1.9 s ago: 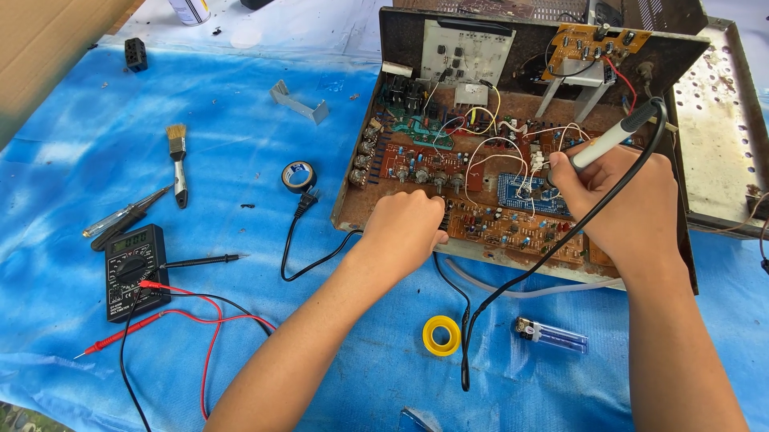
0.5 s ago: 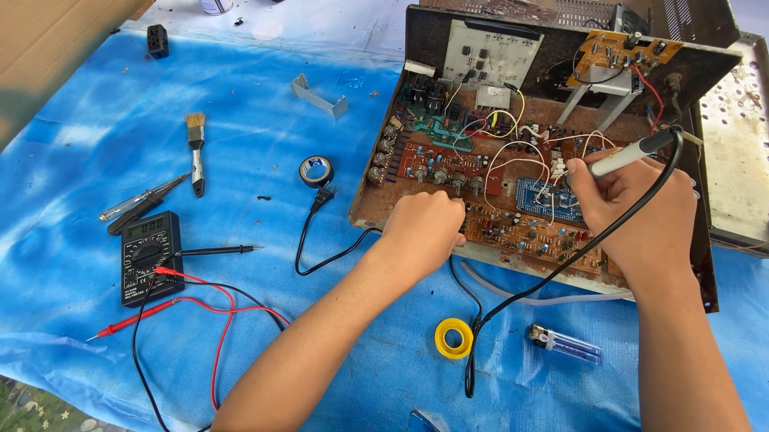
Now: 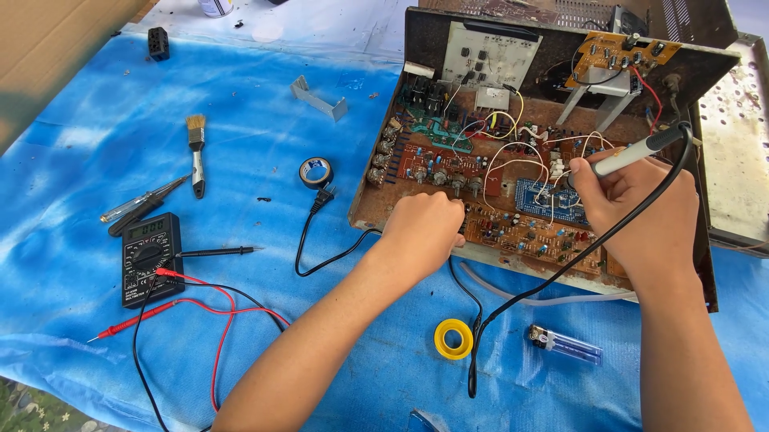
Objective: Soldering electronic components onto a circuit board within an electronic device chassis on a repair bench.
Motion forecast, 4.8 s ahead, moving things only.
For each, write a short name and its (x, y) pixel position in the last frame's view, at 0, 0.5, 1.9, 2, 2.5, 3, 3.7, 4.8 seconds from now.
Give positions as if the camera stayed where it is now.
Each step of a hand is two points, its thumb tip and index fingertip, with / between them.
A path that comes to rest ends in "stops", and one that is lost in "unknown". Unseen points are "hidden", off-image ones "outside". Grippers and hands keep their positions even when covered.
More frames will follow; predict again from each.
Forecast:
white and grey soldering iron: (606, 164) (610, 165) outside outside (728, 134) (617, 179) (595, 223) (605, 158)
left hand: (462, 242)/(448, 225) (463, 242)/(445, 226) (483, 231)/(457, 223) (487, 199)/(464, 202) (561, 220)/(647, 175) (585, 260)/(698, 247) (554, 269)/(672, 250) (594, 303)/(646, 207)
right hand: (579, 161)/(615, 221) (578, 159)/(619, 227) (751, 157)/(760, 133) outside (622, 208)/(743, 63) (578, 257)/(627, 124) (593, 269)/(570, 195) (580, 194)/(601, 114)

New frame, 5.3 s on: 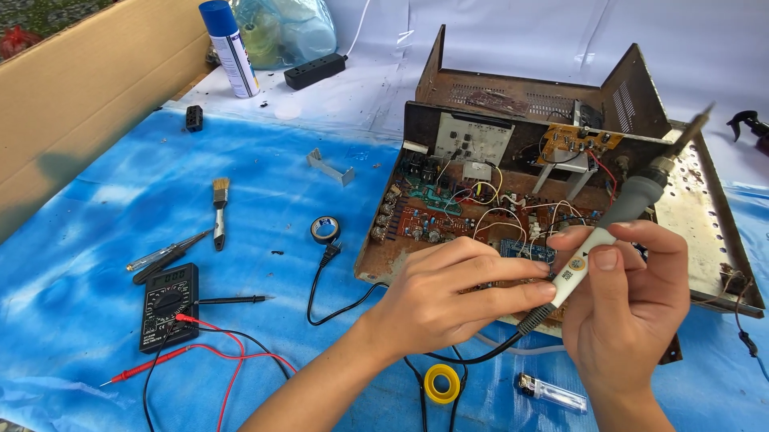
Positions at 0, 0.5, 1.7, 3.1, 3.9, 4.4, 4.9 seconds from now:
white and grey soldering iron: (604, 230) (603, 278) (625, 328) (626, 342) (616, 348) stops
left hand: (517, 295)/(548, 289) (538, 308)/(544, 271) (562, 335)/(578, 319) (565, 356)/(575, 357) (572, 371)/(556, 356) (559, 362)/(556, 358) (564, 363)/(563, 356)
right hand: (604, 250)/(618, 232) (587, 292)/(623, 268) (657, 339)/(613, 308) (662, 357)/(610, 328) (656, 367)/(605, 329) stops

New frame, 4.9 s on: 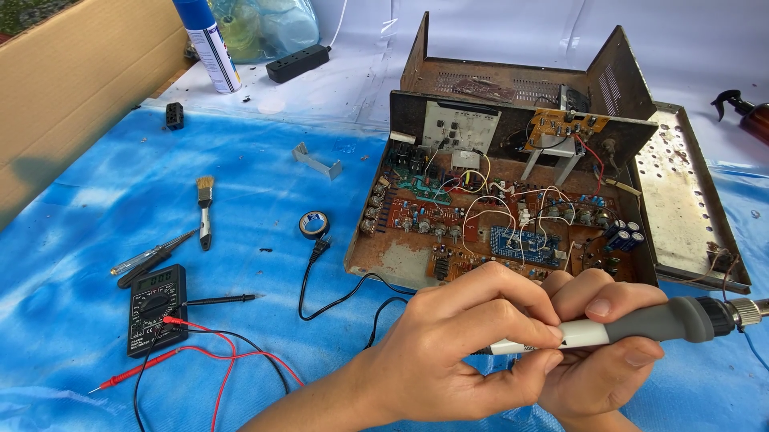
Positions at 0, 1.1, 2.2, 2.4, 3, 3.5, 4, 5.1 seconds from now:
left hand: (554, 348)/(552, 342) (541, 344)/(544, 341) (545, 350)/(537, 343) (553, 352)/(541, 334) (553, 355)/(538, 332) (537, 346)/(535, 344) (533, 340)/(551, 340) (545, 351)/(548, 335)

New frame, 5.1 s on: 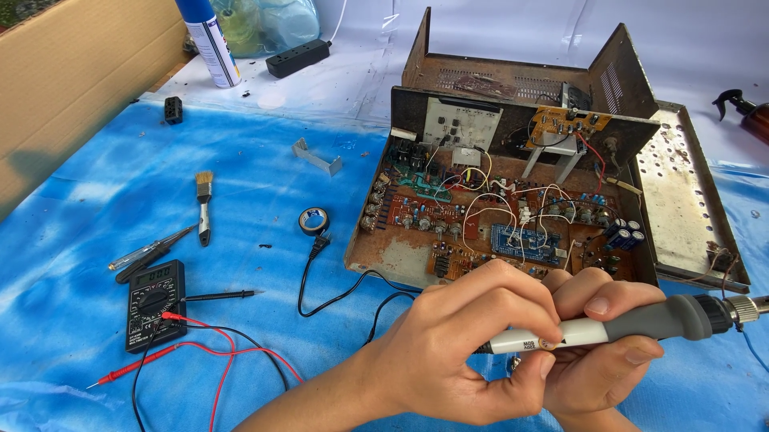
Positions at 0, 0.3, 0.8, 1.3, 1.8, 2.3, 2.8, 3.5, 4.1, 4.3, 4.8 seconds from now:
white and grey soldering iron: (608, 330) (600, 315) (533, 223) (642, 215) (554, 208) (489, 155) (449, 138) (451, 142) (454, 143) (459, 142) (521, 107)
left hand: (550, 351)/(553, 335) (545, 332)/(537, 328) (502, 254)/(494, 254) (461, 242)/(451, 231) (405, 262)/(396, 274) (403, 283)/(413, 293) (412, 276)/(415, 292) (404, 298)/(421, 283) (403, 293)/(420, 280) (402, 291)/(419, 278) (416, 269)/(420, 282)
right hand: (652, 349)/(596, 310) (638, 329)/(590, 297) (560, 231)/(640, 186) (609, 209)/(616, 164) (530, 208)/(530, 208) (466, 160)/(473, 160) (440, 151)/(454, 163) (434, 153)/(461, 166) (437, 156)/(463, 166) (440, 154)/(467, 173) (502, 107)/(516, 123)

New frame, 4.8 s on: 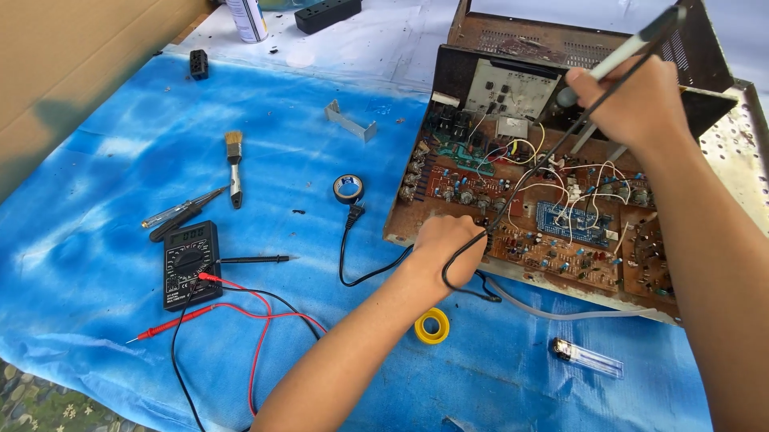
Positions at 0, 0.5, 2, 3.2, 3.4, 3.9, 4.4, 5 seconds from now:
white and grey soldering iron: (596, 74) (619, 104) (709, 112) (699, 135) (697, 135) (695, 131) (696, 135) outside
right hand: (574, 74)/(585, 94) (600, 104)/(623, 135) (699, 118)/(704, 143) (683, 128)/(696, 160) (681, 127)/(695, 157) (674, 127)/(688, 157) (668, 134)/(698, 170) outside

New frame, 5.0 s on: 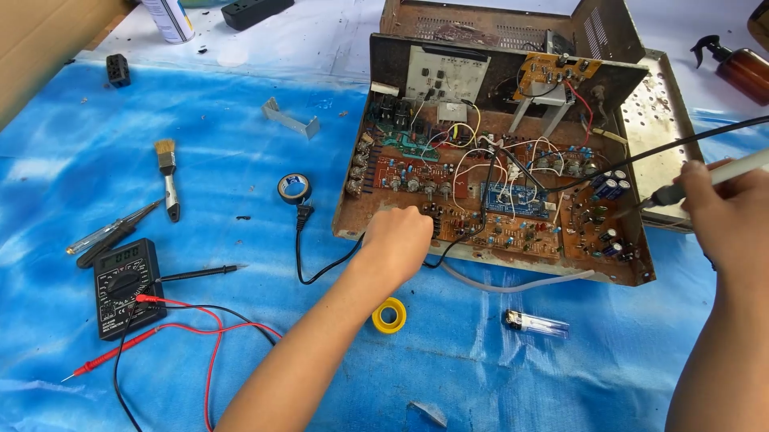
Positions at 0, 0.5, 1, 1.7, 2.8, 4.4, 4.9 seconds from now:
white and grey soldering iron: (709, 179) (677, 182) (669, 168) (650, 172) (657, 181) (633, 195) (648, 193)
right hand: (689, 163)/(681, 180) (659, 170)/(662, 193) (654, 155)/(653, 162) (635, 163)/(632, 161) (642, 171)/(661, 217) (607, 201)/(685, 225) (619, 201)/(697, 224)

